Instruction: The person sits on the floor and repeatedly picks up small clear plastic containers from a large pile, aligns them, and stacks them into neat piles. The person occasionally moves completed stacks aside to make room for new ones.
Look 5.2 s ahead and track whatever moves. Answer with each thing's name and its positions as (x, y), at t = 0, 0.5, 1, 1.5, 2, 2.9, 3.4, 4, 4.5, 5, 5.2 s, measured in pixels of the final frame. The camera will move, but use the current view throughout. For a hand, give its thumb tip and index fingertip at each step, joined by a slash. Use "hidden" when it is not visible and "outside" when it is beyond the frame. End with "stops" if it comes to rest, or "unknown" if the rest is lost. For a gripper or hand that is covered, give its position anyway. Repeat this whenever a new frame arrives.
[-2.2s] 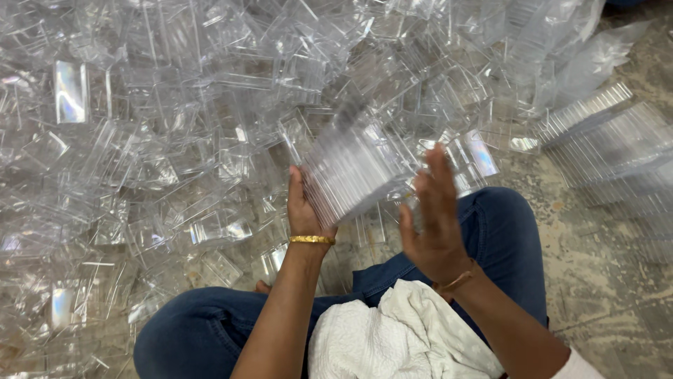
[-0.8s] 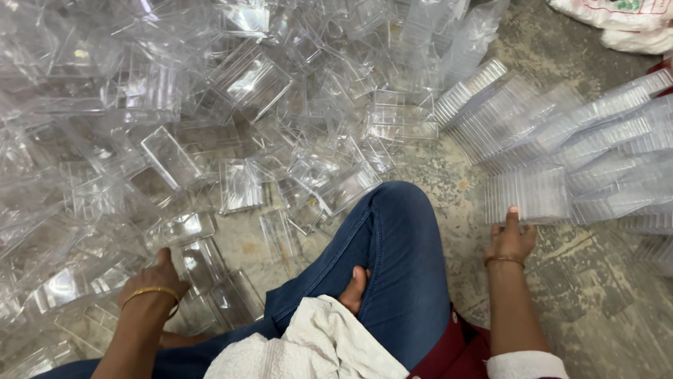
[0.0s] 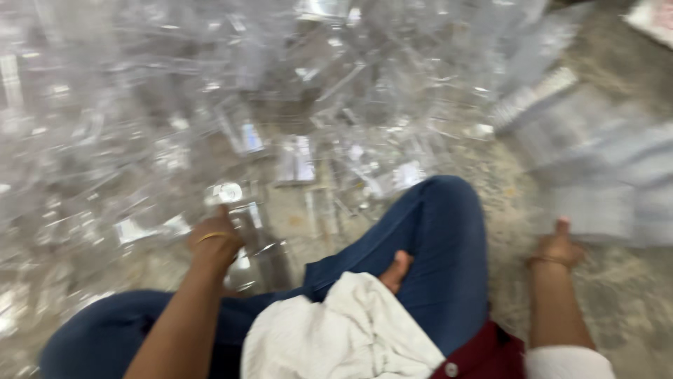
stack of clear plastic containers: hidden hidden hidden (338, 181) (323, 201) (301, 186) (290, 179) (301, 220) (293, 211) (303, 220) (278, 190)
left hand: (231, 236)/(220, 206) (247, 239)/(226, 208) (243, 210)/(225, 194) (259, 169)/(245, 133) (310, 204)/(324, 187) (229, 188)/(218, 168) (263, 171)/(258, 157) (299, 193)/(294, 177) (282, 175)/(276, 166) (294, 181)/(293, 153) (245, 160)/(248, 151)
right hand: (566, 208)/(572, 218) (353, 194)/(335, 170) (337, 208)/(299, 205) (342, 187)/(332, 160) (326, 220)/(320, 166) (327, 199)/(316, 184) (309, 206)/(307, 190) (323, 229)/(316, 234) (362, 152)/(356, 146) (329, 199)/(323, 200) (311, 210)/(309, 205)

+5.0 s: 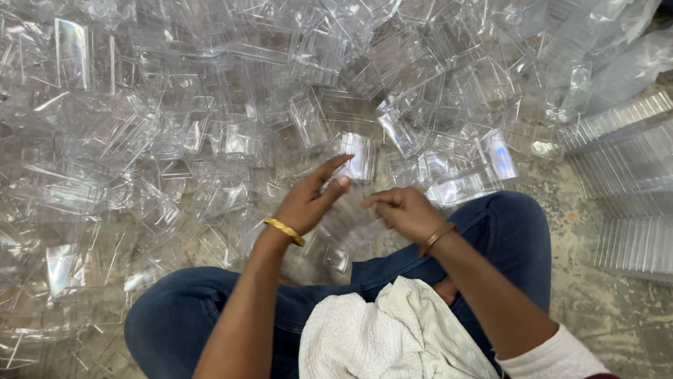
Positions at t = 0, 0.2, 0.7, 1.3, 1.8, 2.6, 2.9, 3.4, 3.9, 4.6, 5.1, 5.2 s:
stack of clear plastic containers: (348, 218) (327, 185) (293, 147) (335, 204) (340, 204) (355, 213) (346, 200) (355, 203) (349, 204) (343, 196) (338, 195) (340, 189)
left hand: (348, 179)/(348, 151) (304, 153)/(304, 144) (258, 126)/(250, 119) (336, 158)/(332, 124) (335, 153)/(331, 157) (364, 175)/(360, 137) (338, 153)/(341, 153) (351, 157)/(351, 137) (343, 161)/(338, 130) (335, 148)/(345, 120) (332, 141)/(337, 138) (338, 144)/(335, 132)
right hand: (375, 200)/(367, 200) (355, 209)/(353, 203) (298, 246)/(279, 230) (396, 175)/(385, 196) (449, 144)/(449, 136) (374, 175)/(369, 192) (410, 95)/(404, 70) (374, 157)/(377, 161) (381, 145)/(376, 140) (388, 165)/(376, 157) (453, 79)/(446, 78) (446, 72)/(438, 68)

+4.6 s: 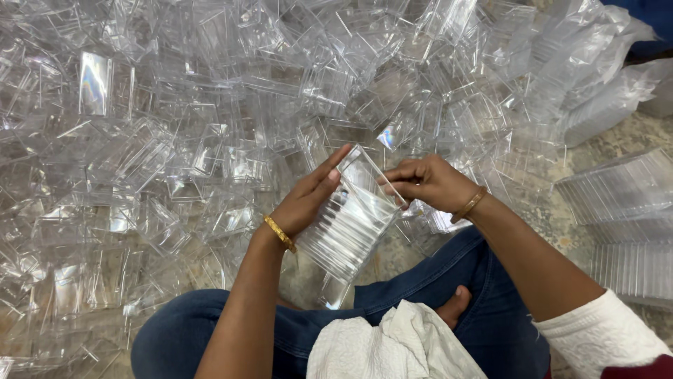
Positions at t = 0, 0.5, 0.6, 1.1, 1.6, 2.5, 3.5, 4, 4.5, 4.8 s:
stack of clear plastic containers: (347, 219) (342, 218) (344, 213) (339, 200) (344, 216) (452, 255) (619, 206) (610, 199) stops
short stack of clear plastic containers: hidden hidden hidden hidden hidden hidden hidden (245, 137) (355, 163) (353, 181)
left hand: (338, 173)/(347, 147) (335, 166)/(338, 164) (340, 169)/(337, 157) (318, 156)/(322, 144) (320, 161)/(328, 140) (376, 176)/(386, 167) (390, 186)/(358, 126) (201, 117)/(190, 113) (333, 153)/(327, 146) (329, 160)/(327, 136)
right hand: (388, 190)/(376, 182) (448, 111)/(441, 110) (441, 104)/(433, 101) (362, 118)/(360, 109) (410, 139)/(401, 133) (471, 252)/(480, 223) (598, 200)/(607, 217) (311, 146)/(292, 137) (402, 176)/(396, 168) (389, 175)/(378, 148)

